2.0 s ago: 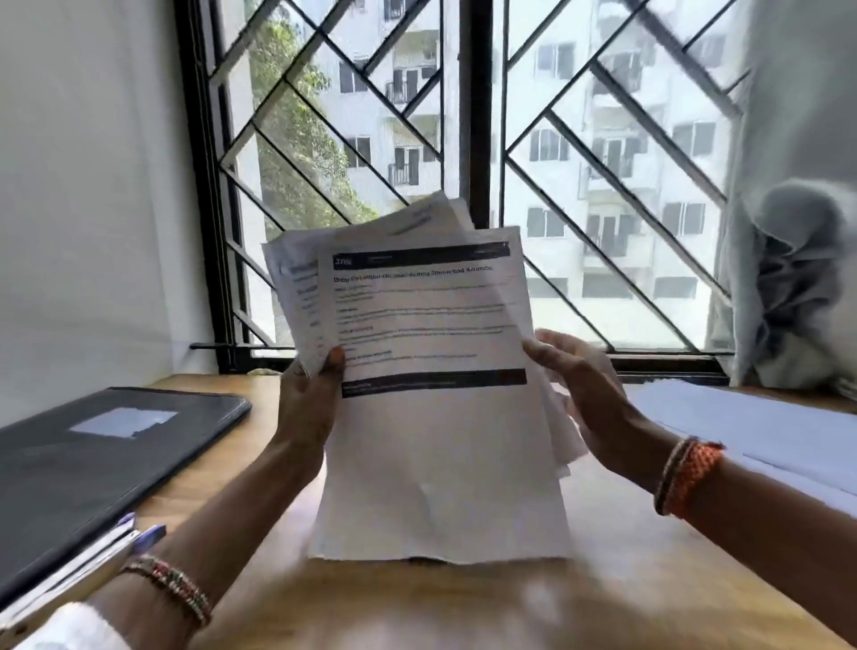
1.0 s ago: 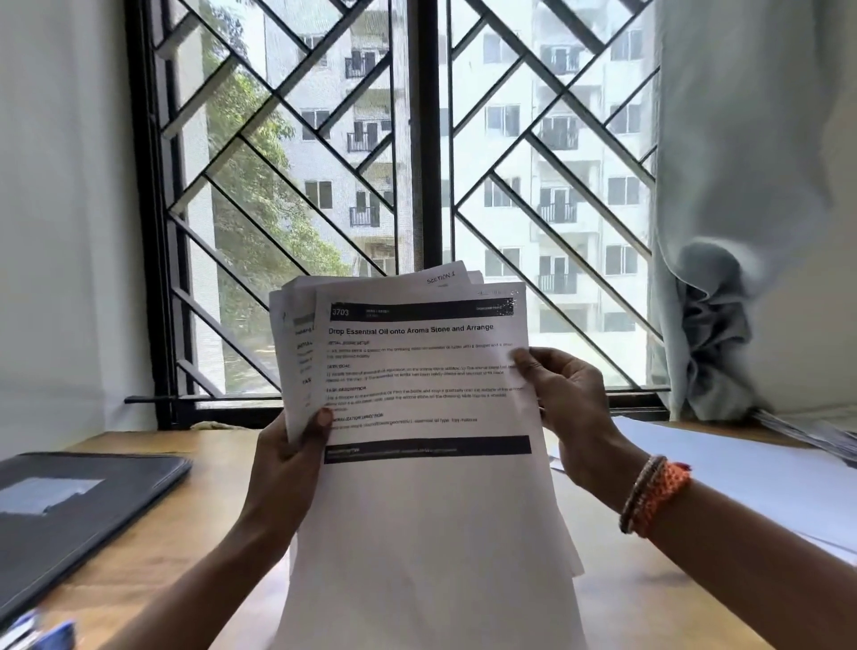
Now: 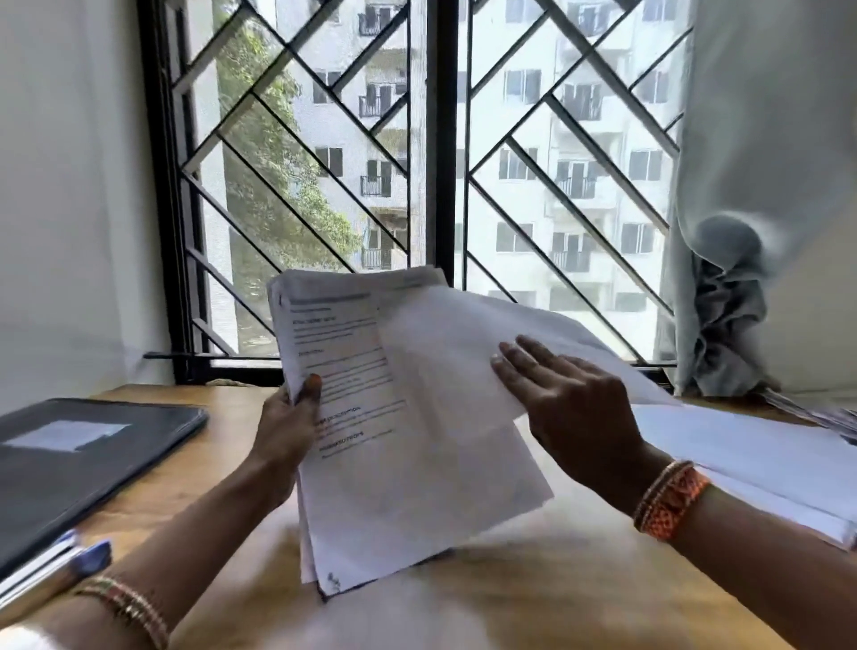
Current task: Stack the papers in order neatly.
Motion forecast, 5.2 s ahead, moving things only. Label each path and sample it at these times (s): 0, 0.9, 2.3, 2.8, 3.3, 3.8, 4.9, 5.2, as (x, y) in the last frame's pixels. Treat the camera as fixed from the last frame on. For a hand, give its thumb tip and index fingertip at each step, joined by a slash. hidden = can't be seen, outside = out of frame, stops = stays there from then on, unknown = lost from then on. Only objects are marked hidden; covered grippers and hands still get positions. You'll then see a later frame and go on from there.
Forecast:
stack of printed papers: (395, 449) (382, 427) (394, 400) (411, 415) (473, 452) (477, 459) (408, 466) (407, 466)
black-banded essential oil sheet: (489, 355) (481, 309) (585, 315) (574, 507) (395, 521) stops
black-banded sesame drink sheet: hidden hidden hidden hidden (736, 452) (718, 456) (512, 421) (517, 420)
left hand: (317, 373)/(333, 378) (301, 367)/(318, 373) (313, 357)/(320, 358) (333, 365)/(337, 368) (410, 396)/(412, 399) (414, 416)/(413, 415) (392, 400)/(405, 398) (394, 400)/(408, 401)
right hand: (531, 386)/(497, 362) (537, 295)/(521, 306) (651, 263)/(650, 260) (506, 414)/(503, 405) (626, 433)/(661, 427) (670, 418)/(656, 409) (545, 405)/(536, 384) (544, 394)/(535, 380)

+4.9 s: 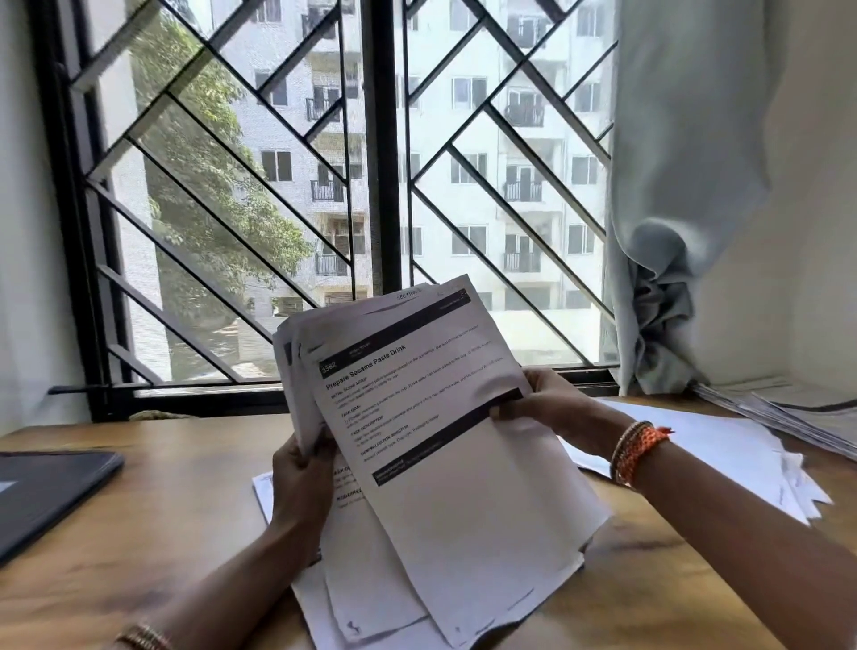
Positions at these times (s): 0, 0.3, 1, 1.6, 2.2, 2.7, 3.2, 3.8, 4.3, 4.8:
stack of printed papers: (351, 503) (350, 503) (368, 533) (374, 543) (436, 507) (418, 478) (435, 517) (433, 526) (428, 521) (431, 528)
black-banded sesame drink sheet: (455, 449) (460, 448) (529, 511) (537, 513) (638, 493) (609, 482) (624, 600) (639, 602) stops
left hand: (332, 431)/(346, 428) (334, 430)/(349, 431) (376, 454)/(384, 458) (377, 454)/(384, 457) (393, 451)/(384, 447) (377, 412)/(381, 411) (391, 445)/(387, 448) (386, 473)/(384, 469) (390, 472)/(382, 467) (371, 466)/(376, 469)
right hand: (493, 424)/(482, 402) (491, 413)/(481, 397) (526, 372)/(529, 373) (527, 403)/(529, 400) (594, 405)/(602, 400) (570, 399)/(566, 394) (513, 421)/(516, 435) (506, 379)/(503, 386) (530, 350)/(511, 382) (563, 461)/(601, 456)

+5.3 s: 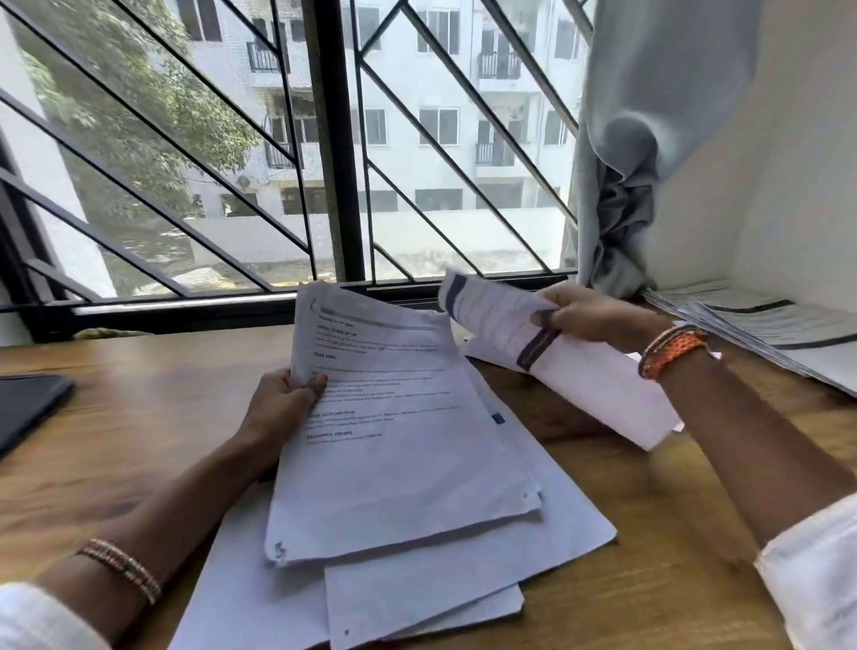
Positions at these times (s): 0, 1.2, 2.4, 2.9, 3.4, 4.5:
stack of printed papers: (395, 422) (359, 406) (313, 348) (320, 354) (343, 366) (450, 352)
black-banded sesame drink sheet: (542, 523) (542, 523) (446, 529) (516, 425) (534, 293) (553, 244)
black-banded printed sheet: (562, 355) (483, 336) (298, 467) stops
left hand: (328, 375)/(332, 380) (306, 359)/(315, 357) (233, 355)/(228, 354) (234, 356)/(230, 349) (260, 354)/(257, 346) (367, 303)/(380, 304)
right hand: (534, 322)/(531, 329) (534, 299)/(527, 302) (430, 435)/(471, 382) (546, 360)/(555, 367) (610, 293)/(607, 303) (558, 303)/(556, 318)

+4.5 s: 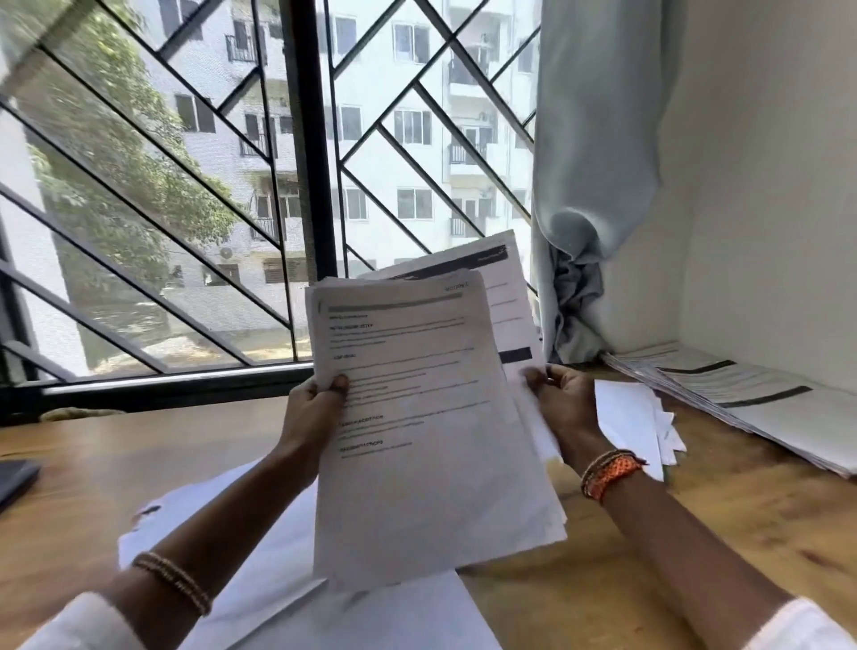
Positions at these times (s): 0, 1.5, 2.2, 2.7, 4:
stack of printed papers: (422, 422) (393, 378) (384, 434) (367, 418) (331, 376)
printed text sheet: hidden hidden (564, 413) (494, 372) (528, 386)
left hand: (343, 378)/(356, 378) (351, 378)/(361, 361) (329, 433)/(337, 416) (327, 417)/(325, 406) (290, 389)/(288, 381)
right hand: (521, 372)/(520, 385) (465, 365)/(443, 384) (503, 406)/(497, 400) (484, 342)/(491, 342) (554, 322)/(556, 321)

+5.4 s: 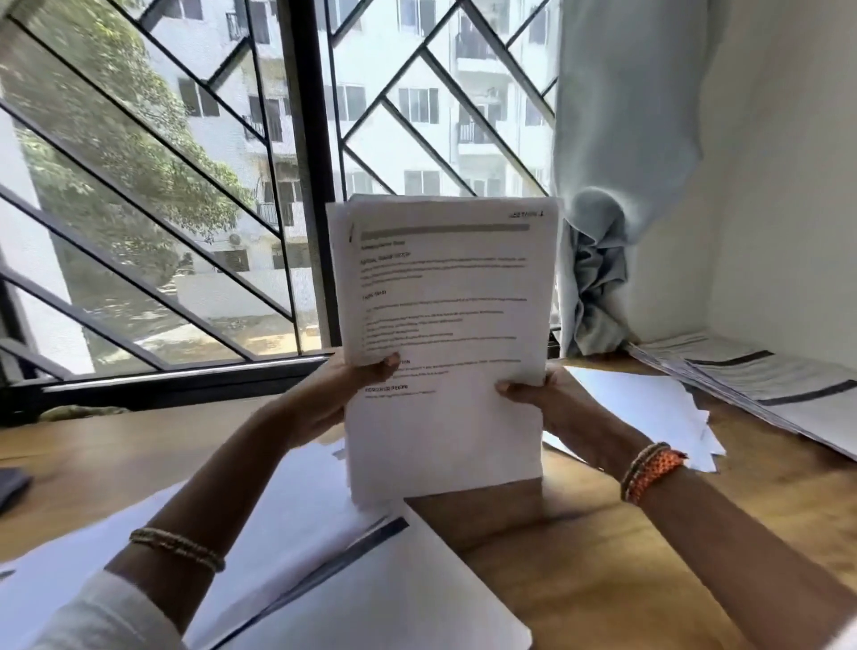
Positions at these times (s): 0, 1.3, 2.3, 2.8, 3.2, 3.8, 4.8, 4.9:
stack of printed papers: (446, 346) (383, 426) (338, 453) (340, 451) (364, 407) (350, 374) (391, 423) (394, 424)
printed text sheet: hidden (604, 413) (474, 455) (475, 448) (517, 350) (530, 298) (470, 515) (470, 515)
left hand: (410, 363)/(411, 343) (326, 435)/(333, 407) (337, 430)/(346, 412) (336, 431)/(346, 410) (331, 420)/(339, 398) (320, 404)/(331, 391) (333, 425)/(329, 405) (335, 425)/(330, 406)
right hand: (498, 388)/(486, 369) (519, 419)/(520, 403) (504, 391)/(505, 396) (510, 383)/(511, 379) (608, 293)/(584, 257) (603, 316)/(570, 295) (551, 426)/(582, 417) (540, 427)/(584, 418)

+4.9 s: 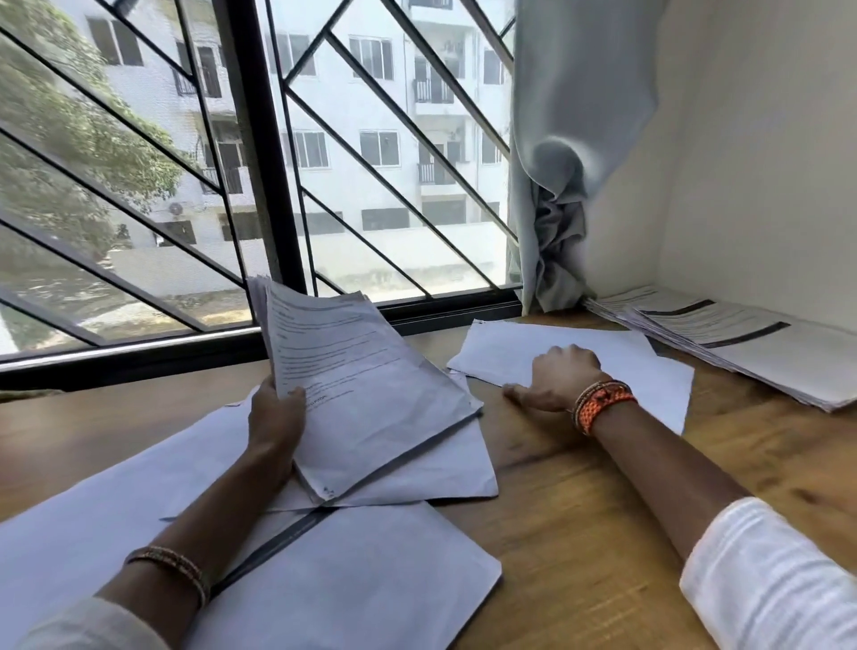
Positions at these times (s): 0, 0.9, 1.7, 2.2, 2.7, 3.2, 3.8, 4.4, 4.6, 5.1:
stack of printed papers: (359, 386) (355, 380) (337, 373) (335, 350) (354, 340) (323, 324) (339, 355) (330, 366) (336, 371) (338, 378)
printed text sheet: (569, 359) (513, 301) (472, 392) (547, 312) (583, 353) hidden hidden hidden hidden hidden
black-banded cold relief sheet: hidden hidden hidden hidden hidden (604, 367) (535, 352) (472, 295) (474, 296) (484, 311)
left hand: (297, 390)/(291, 371) (310, 386)/(310, 365) (320, 378)/(331, 364) (270, 375)/(269, 356) (288, 362)/(290, 346) (264, 360)/(272, 354) (275, 377)/(274, 366) (286, 371)/(286, 364) (287, 375)/(289, 365) (296, 364)/(299, 360)
right hand: (505, 380)/(546, 369) (545, 277)/(533, 260) (509, 378)/(492, 356) (590, 337)/(600, 318) (543, 367)/(514, 351) (488, 373)/(483, 357) (569, 376)/(565, 363) (526, 264)/(512, 253) (521, 268)/(510, 257) (523, 279)/(513, 268)

